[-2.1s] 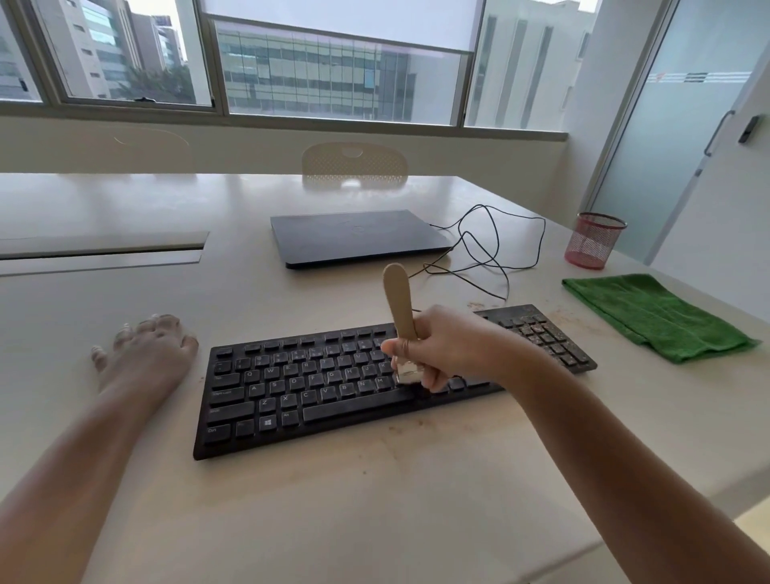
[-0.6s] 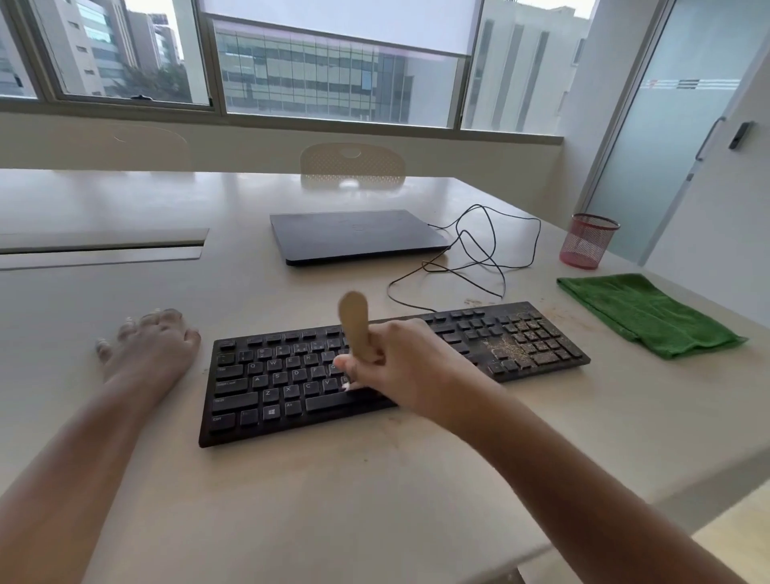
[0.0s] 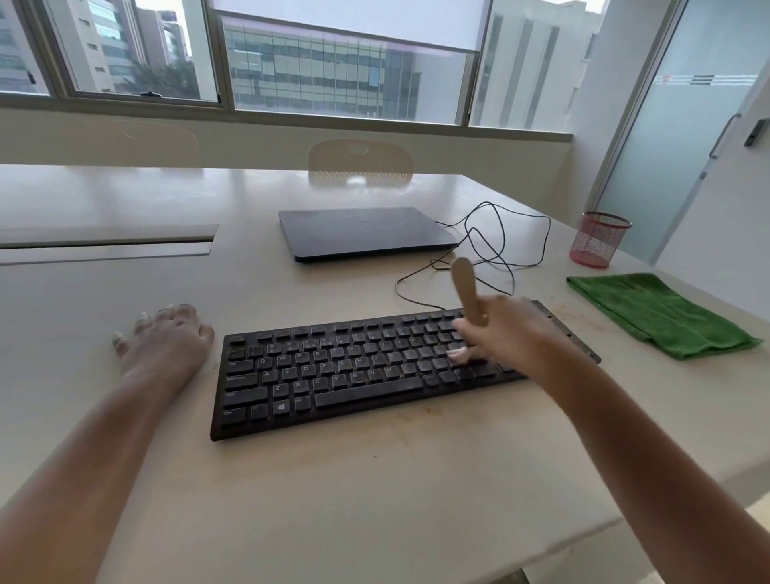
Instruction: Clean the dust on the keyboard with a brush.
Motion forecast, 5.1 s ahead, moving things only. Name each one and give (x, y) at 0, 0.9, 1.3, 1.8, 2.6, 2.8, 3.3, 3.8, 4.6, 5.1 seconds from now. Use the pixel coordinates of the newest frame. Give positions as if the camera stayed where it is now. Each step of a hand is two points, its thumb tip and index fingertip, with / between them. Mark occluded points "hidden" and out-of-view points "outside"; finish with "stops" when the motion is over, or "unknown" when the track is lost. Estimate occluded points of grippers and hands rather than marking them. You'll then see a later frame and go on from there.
wooden-handled brush: (469, 311) (465, 286) (415, 309) (427, 291) (428, 332) (472, 310) (476, 314) (484, 274) (494, 276) (473, 279)
right hand: (455, 317)/(465, 329) (423, 307)/(429, 315) (383, 334)/(396, 344) (393, 314)/(400, 325) (400, 350)/(403, 358) (443, 314)/(444, 324) (453, 327)/(453, 335) (462, 290)/(462, 286) (478, 294)/(481, 296) (455, 298)/(462, 300)

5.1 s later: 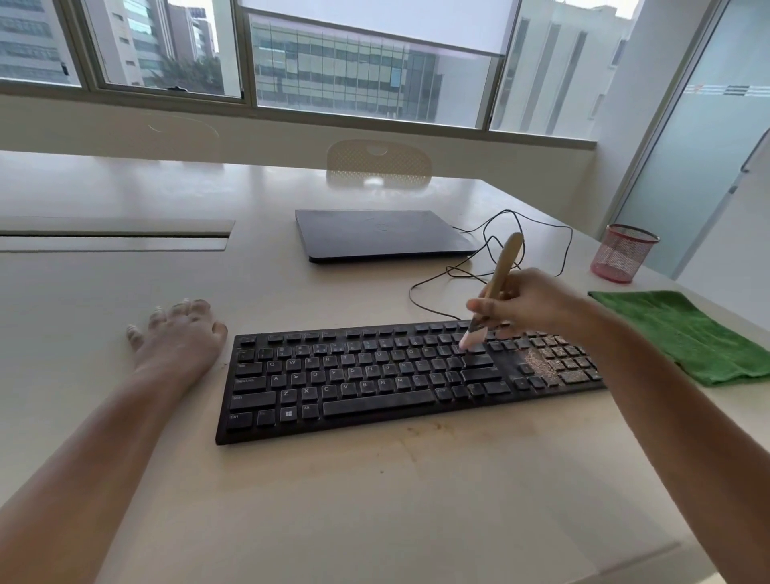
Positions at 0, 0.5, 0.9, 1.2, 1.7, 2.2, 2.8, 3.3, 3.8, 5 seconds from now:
wooden-handled brush: (493, 291) (524, 260) (541, 312) (566, 306) (522, 315) (545, 331) (566, 320) (549, 344) (599, 350) (530, 355)
right hand: (473, 310)/(480, 313) (502, 267)/(505, 271) (525, 319)/(527, 323) (537, 312)/(538, 314) (510, 326)/(508, 331) (538, 346)/(539, 347) (539, 338)/(537, 338) (521, 359)/(522, 364) (568, 352)/(573, 362) (498, 352)/(508, 360)

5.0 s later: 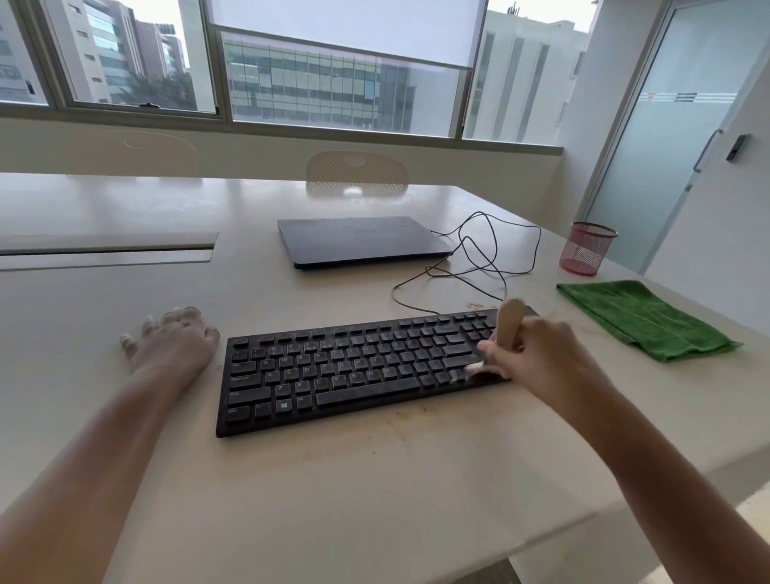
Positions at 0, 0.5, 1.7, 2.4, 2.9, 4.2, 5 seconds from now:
wooden-handled brush: (502, 340) (468, 310) (497, 345) (536, 338) (523, 318) (475, 291) (481, 269)
right hand: (474, 339)/(483, 345) (448, 316)/(449, 325) (476, 348)/(481, 358) (516, 352)/(520, 357) (499, 319)/(503, 328) (464, 303)/(465, 306) (457, 286)/(458, 284)

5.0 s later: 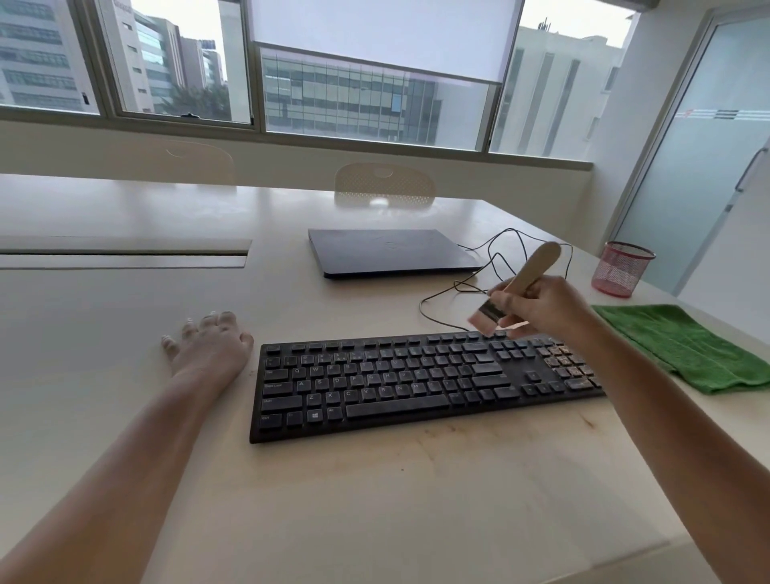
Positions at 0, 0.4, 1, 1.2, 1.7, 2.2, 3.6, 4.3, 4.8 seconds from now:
wooden-handled brush: (515, 288) (541, 298) (509, 280) (521, 305) (532, 308) (527, 296) (588, 280) (578, 300) (577, 286)
right hand: (489, 303)/(490, 301) (515, 310)/(519, 314) (497, 290)/(501, 289) (513, 320)/(520, 323) (515, 324)/(517, 323) (516, 310)/(519, 310) (571, 290)/(578, 297) (565, 307)/(571, 311) (562, 290)/(565, 293)

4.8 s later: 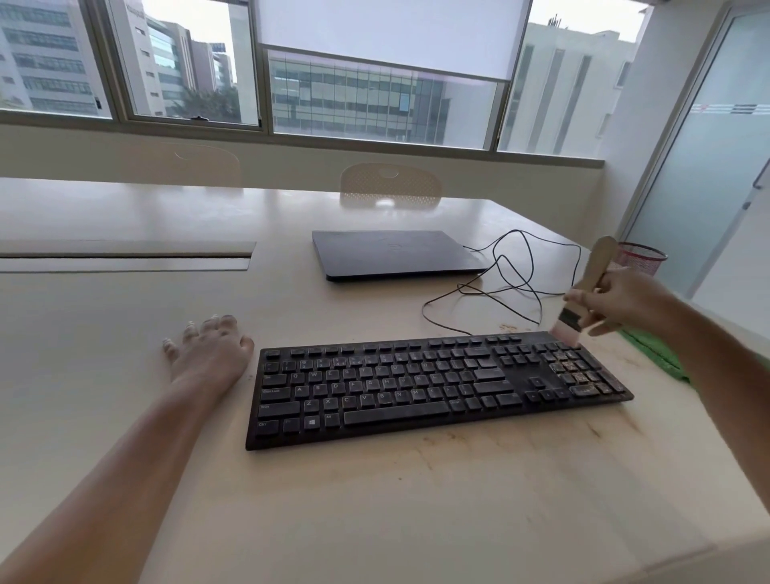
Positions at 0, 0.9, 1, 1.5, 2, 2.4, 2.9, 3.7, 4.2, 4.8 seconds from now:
wooden-handled brush: (584, 290) (582, 316) (596, 336) (553, 312) (537, 305) (540, 303) (557, 301) (531, 303) (594, 301) (553, 293)
right hand: (568, 294)/(571, 297) (571, 325)/(579, 334) (587, 341)/(596, 352) (544, 319)/(542, 322) (535, 309)/(531, 307) (532, 304)/(532, 311) (541, 314)/(544, 317) (520, 306)/(522, 306) (582, 296)/(581, 300) (550, 299)/(553, 306)

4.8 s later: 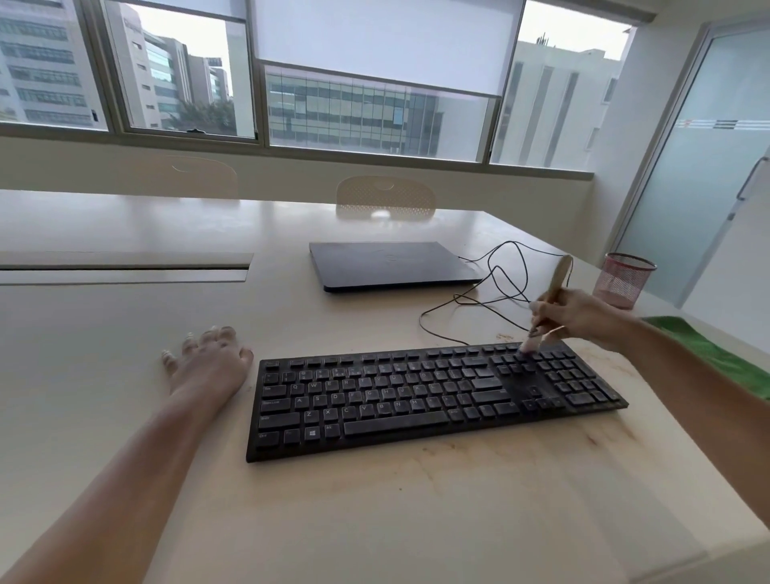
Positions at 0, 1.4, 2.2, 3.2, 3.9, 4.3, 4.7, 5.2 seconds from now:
wooden-handled brush: (547, 303) (617, 326) (645, 339) (641, 372) (615, 328) (623, 340) (589, 312) (566, 305)
right hand: (545, 309)/(548, 316) (583, 319)/(600, 344) (612, 325)/(619, 353) (604, 361)/(615, 386) (590, 314)/(597, 340) (590, 329)/(605, 361) (563, 302)/(566, 303) (552, 302)/(544, 307)

